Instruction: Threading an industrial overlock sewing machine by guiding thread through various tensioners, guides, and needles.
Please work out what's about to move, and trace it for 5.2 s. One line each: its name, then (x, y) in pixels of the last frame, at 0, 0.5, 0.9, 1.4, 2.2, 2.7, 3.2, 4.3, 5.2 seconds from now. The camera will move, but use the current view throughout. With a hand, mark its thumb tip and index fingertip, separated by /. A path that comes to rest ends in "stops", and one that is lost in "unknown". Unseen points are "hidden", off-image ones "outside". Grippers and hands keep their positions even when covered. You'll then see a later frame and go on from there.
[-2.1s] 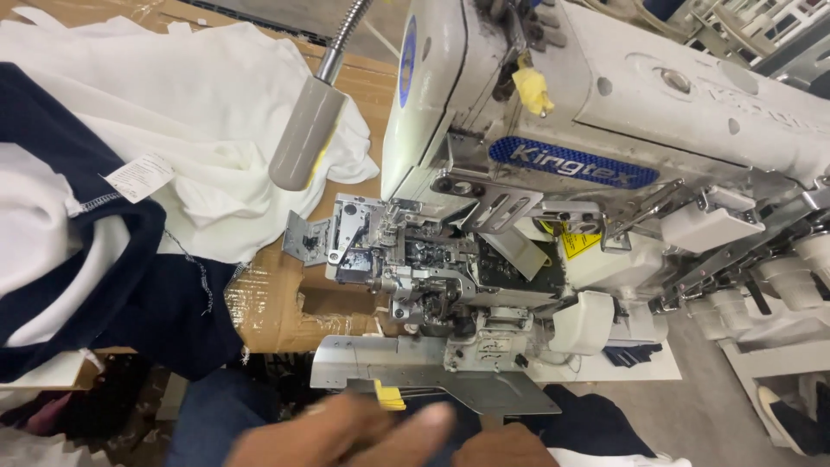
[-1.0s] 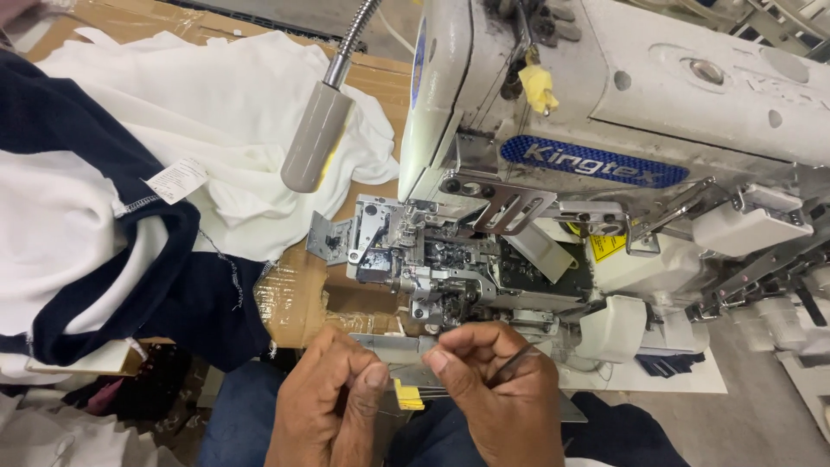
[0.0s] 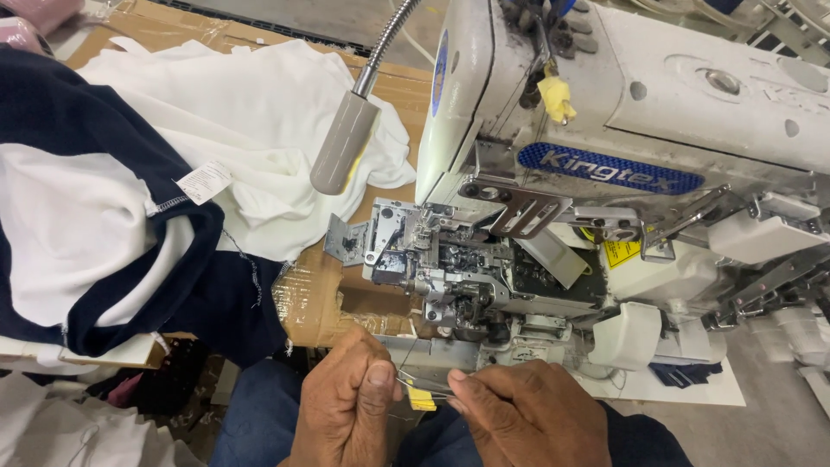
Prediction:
metal tweezers: (438, 388) (451, 390) (501, 267) (493, 253) (492, 248) (489, 247) stops
left hand: (382, 365)/(397, 403) (404, 362)/(407, 399) (404, 388)/(398, 422) (350, 379)/(350, 432) (303, 449)/(293, 446) (307, 396)/(309, 438) (302, 390)/(306, 431) (290, 397)/(295, 439) (283, 403)/(289, 446)
right hand: (458, 399)/(455, 366) (472, 396)/(469, 372) (520, 274)/(518, 272) (511, 261)/(504, 252) (508, 257)/(504, 246) (508, 255)/(500, 245) (502, 257)/(497, 245) stops

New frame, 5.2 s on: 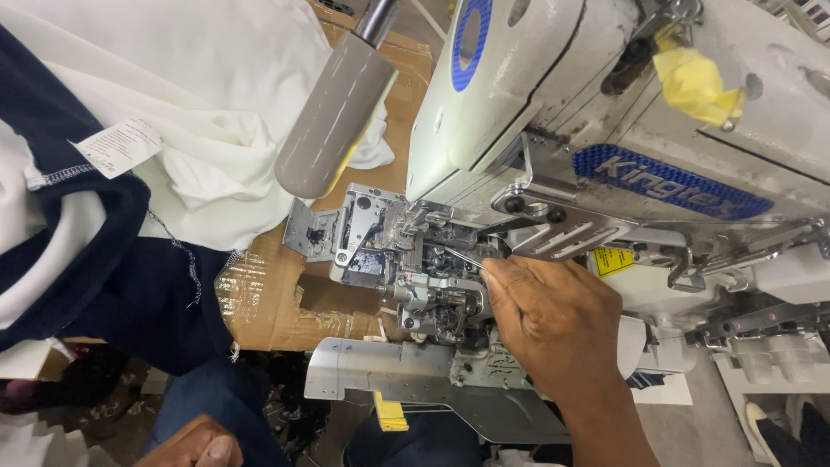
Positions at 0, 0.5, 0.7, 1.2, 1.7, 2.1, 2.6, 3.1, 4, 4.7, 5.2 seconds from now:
left hand: (224, 428)/outside (223, 433)/outside (222, 428)/outside (218, 420)/(226, 466) (217, 420)/outside (212, 420)/outside (207, 420)/outside (203, 425)/outside (207, 425)/outside (189, 428)/outside (190, 426)/outside

